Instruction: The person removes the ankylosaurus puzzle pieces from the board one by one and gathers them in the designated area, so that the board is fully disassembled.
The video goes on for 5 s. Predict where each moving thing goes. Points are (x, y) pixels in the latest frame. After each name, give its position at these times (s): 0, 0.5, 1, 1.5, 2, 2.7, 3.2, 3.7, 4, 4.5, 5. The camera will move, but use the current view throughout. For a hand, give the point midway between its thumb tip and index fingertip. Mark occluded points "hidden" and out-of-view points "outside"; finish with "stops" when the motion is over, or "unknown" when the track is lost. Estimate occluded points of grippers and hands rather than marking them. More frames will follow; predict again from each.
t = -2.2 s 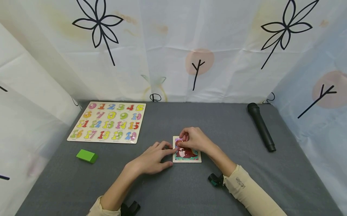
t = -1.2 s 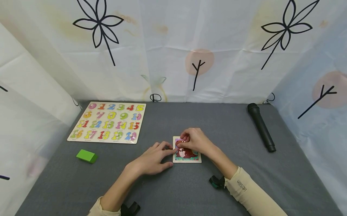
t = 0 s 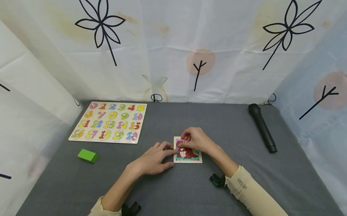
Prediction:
purple and red corner puzzle piece: (180, 142) (180, 142) (180, 142) (180, 142) (180, 142) (184, 141) (200, 134) (209, 133) stops
right hand: (179, 144) (180, 144) (179, 144) (179, 143) (178, 142) (184, 138) (199, 131) (209, 131) (210, 131) (209, 131) (202, 134)

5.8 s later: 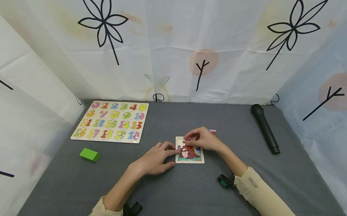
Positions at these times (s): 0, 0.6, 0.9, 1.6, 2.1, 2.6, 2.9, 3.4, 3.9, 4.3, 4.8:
purple edge puzzle piece with dinosaur spikes: (188, 142) (188, 141) (189, 140) (189, 139) (193, 137) (207, 136) (215, 133) (222, 132) stops
right hand: (185, 143) (184, 144) (184, 143) (186, 140) (191, 138) (204, 136) (212, 133) (220, 132) (219, 132) (219, 133) (213, 134)

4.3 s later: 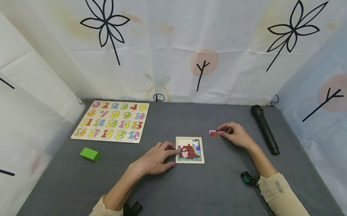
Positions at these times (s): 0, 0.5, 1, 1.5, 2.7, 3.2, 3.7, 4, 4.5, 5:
purple, white and green corner puzzle piece: (196, 143) (196, 143) (196, 143) (196, 143) (197, 141) (199, 141) (208, 139) (217, 136) (229, 133) (231, 134)
right hand: (219, 133) (213, 135) (202, 141) (194, 145) (193, 143) (195, 142) (207, 139) (214, 136) (226, 133) (230, 133)

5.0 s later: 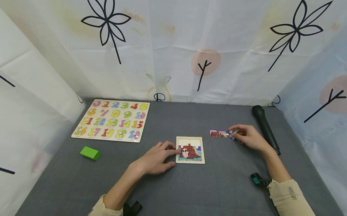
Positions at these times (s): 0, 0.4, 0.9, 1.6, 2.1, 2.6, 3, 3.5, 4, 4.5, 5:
right hand: (231, 134) (230, 134) (230, 133) (220, 136) (209, 138) (193, 143) (181, 145) (180, 148) (179, 149) (180, 148) (186, 146)

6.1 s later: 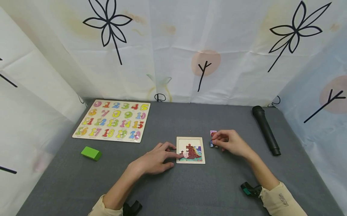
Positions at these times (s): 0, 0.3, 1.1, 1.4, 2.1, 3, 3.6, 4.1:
right hand: (212, 143) (214, 142) (212, 141) (213, 142) (205, 142) (190, 148) stops

